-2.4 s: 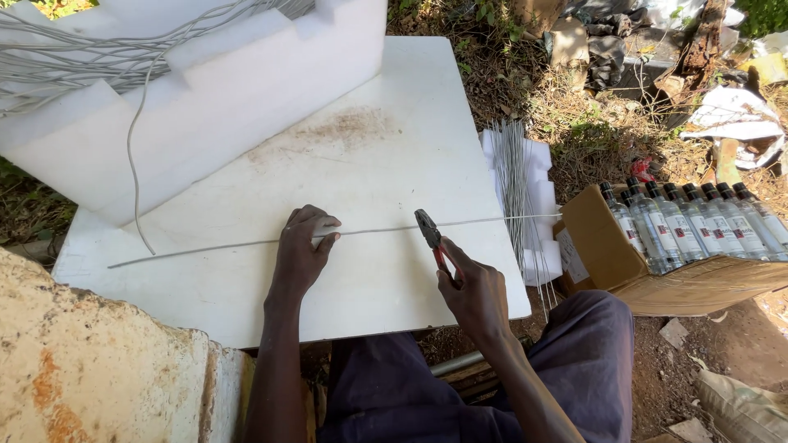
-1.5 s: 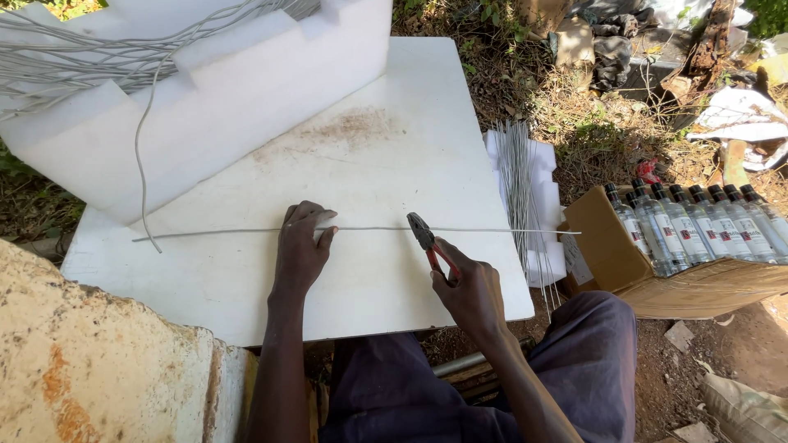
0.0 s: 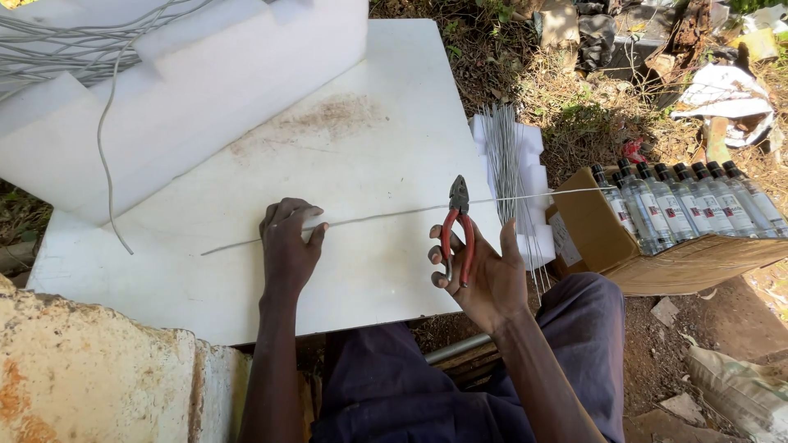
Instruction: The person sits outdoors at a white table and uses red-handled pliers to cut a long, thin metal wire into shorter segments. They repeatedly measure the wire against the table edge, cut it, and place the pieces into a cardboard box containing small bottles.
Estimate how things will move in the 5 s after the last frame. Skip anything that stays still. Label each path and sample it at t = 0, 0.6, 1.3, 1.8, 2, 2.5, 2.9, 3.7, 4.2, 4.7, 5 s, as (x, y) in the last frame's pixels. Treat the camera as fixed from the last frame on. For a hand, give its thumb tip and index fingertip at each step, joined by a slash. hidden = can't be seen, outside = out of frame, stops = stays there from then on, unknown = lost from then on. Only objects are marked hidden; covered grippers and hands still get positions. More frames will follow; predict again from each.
red-handled pliers: (458, 221) (456, 205) (434, 227) (396, 226) (392, 222) (425, 222) (458, 229) (474, 236) (476, 238) (490, 232) (512, 190)
nearly straight metal wire: (400, 213) (405, 213) (406, 213) (404, 213) (405, 211) (403, 214) (402, 217) (418, 159) (418, 170) (453, 219) (453, 223)
left hand: (322, 226)/(319, 213) (295, 233)/(300, 228) (297, 231)/(299, 232) (298, 232)/(299, 233) (296, 233)/(297, 234) (298, 234)/(298, 234) (297, 230)/(299, 234) (413, 198)/(427, 195) (409, 222)/(422, 215) (403, 276)/(415, 255) (401, 285)/(414, 263)
right hand: (513, 221)/(449, 209) (545, 217)/(441, 188) (429, 234)/(424, 212) (407, 249)/(387, 206) (401, 245)/(385, 200) (431, 246)/(420, 199) (454, 249)/(453, 205) (469, 244)/(478, 204) (473, 242)/(481, 203) (481, 241)/(501, 202) (505, 209)/(521, 161)

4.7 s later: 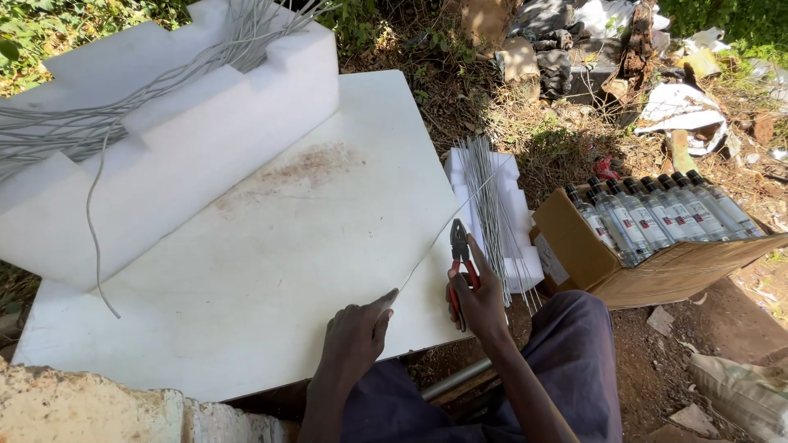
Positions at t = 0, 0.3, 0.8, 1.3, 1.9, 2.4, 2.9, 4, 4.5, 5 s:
red-handled pliers: (462, 262) (476, 221) (461, 227) (466, 259) (484, 277) (547, 265) (573, 262) (543, 231) (535, 270) (542, 255)
nearly straight metal wire: (427, 252) (428, 256) (426, 253) (421, 222) (445, 200) (520, 238) (534, 249) (517, 235) hidden hidden
left hand: (384, 313)/(395, 291) (383, 321)/(394, 298) (384, 315)/(395, 294) (403, 273)/(411, 273) (455, 235)/(454, 237) (437, 233)/(435, 219) (431, 238)/(437, 227) (432, 241)/(443, 230) stops
right hand: (454, 272)/(469, 232) (473, 239)/(482, 194) (468, 245)/(457, 200) (451, 271)/(467, 241) (449, 294)/(462, 281) (527, 291)/(535, 277) (551, 285)/(563, 273) (521, 247)/(533, 244) (518, 281)/(526, 279) (523, 265)/(530, 262)

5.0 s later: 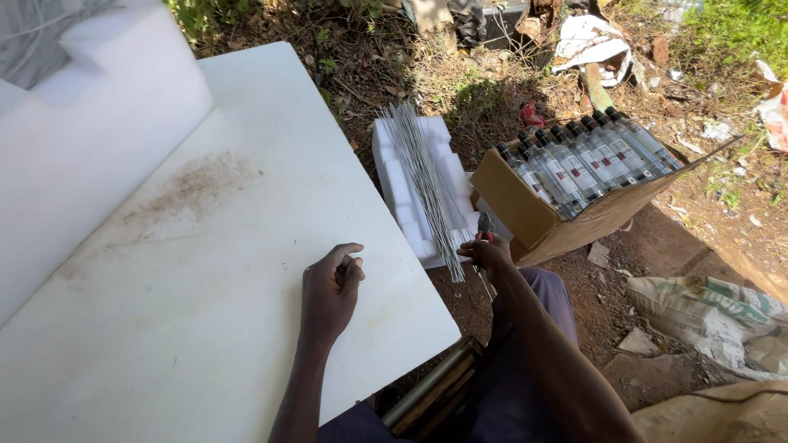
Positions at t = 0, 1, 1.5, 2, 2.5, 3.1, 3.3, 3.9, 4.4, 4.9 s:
red-handled pliers: (484, 235) (306, 327) (293, 330) (277, 354) stops
wavy metal wire: hidden outside outside outside (72, 139) (84, 177) (43, 176) (84, 255) (118, 293) (139, 309)
left hand: (354, 264)/(363, 253) outside outside unknown
right hand: (467, 244)/(473, 239) (333, 323)/(328, 312) (322, 323)/(318, 317) (299, 333)/(305, 295) (307, 302)/(303, 293) (277, 343)/(272, 372) (273, 354)/(267, 384) (279, 364)/(299, 398) (315, 333)/(337, 359) (312, 342)/(329, 387)

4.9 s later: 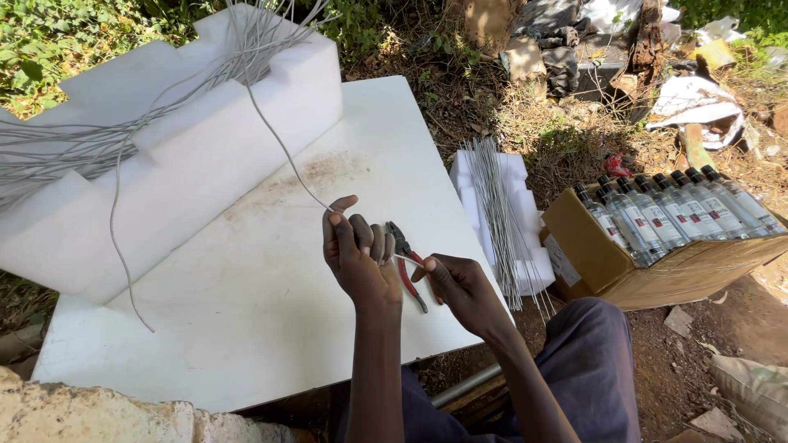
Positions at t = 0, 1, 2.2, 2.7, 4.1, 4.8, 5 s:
wavy metal wire: (329, 209) (321, 206) (291, 220) (327, 208) (356, 241) (383, 248) (397, 246)
left hand: (336, 212)/(354, 200) (323, 208)/(346, 210) (286, 223)/(316, 222) (324, 208)/(359, 209) (295, 203)/(334, 207) (310, 214)/(355, 227) (313, 211)/(360, 223)
right hand: (422, 259)/(426, 296) (418, 271)/(435, 294) (417, 281)/(421, 304) (423, 269)/(417, 250) (423, 266)/(428, 290) (425, 265)/(434, 302) (438, 264)/(451, 291)

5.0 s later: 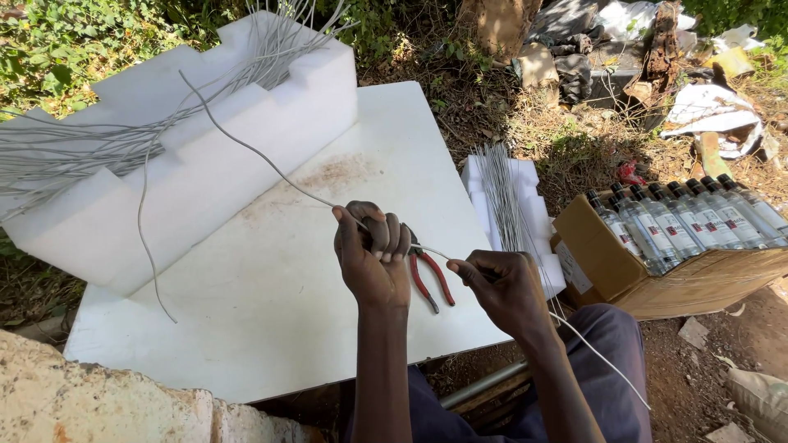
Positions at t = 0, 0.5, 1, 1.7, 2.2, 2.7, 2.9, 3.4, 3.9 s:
wavy metal wire: (412, 245) (432, 248) (448, 267) (485, 284) (483, 279) (476, 272) (481, 281) (469, 267) (483, 274)
left hand: (333, 209)/(378, 222) (348, 212)/(395, 227) (355, 205)/(389, 223) (345, 217)/(366, 218) (346, 211)/(372, 217) (351, 218)/(370, 220) (337, 214)/(361, 217) (333, 208)/(360, 210) (340, 207)/(367, 208)
right hand: (452, 264)/(464, 291) (453, 259)/(438, 256) (456, 273)/(434, 258) (441, 278)/(445, 282) (445, 265)/(452, 289) (448, 263)/(454, 270) (452, 269)/(446, 273) (460, 264)/(447, 265) (476, 268)/(474, 283)

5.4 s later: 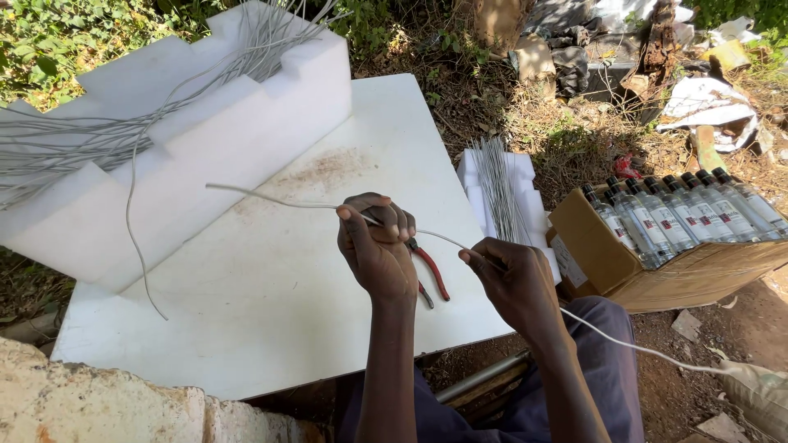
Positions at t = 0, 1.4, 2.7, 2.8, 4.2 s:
wavy metal wire: (486, 261) (535, 276) (541, 272) (538, 269) (533, 271)
left hand: (340, 209)/(385, 203) (414, 191)/(450, 217) (330, 212)/(365, 200) (324, 214)/(363, 207) (333, 200)/(381, 216)
right hand: (465, 251)/(467, 266) (478, 246)/(480, 284) (492, 256)/(494, 280) stops

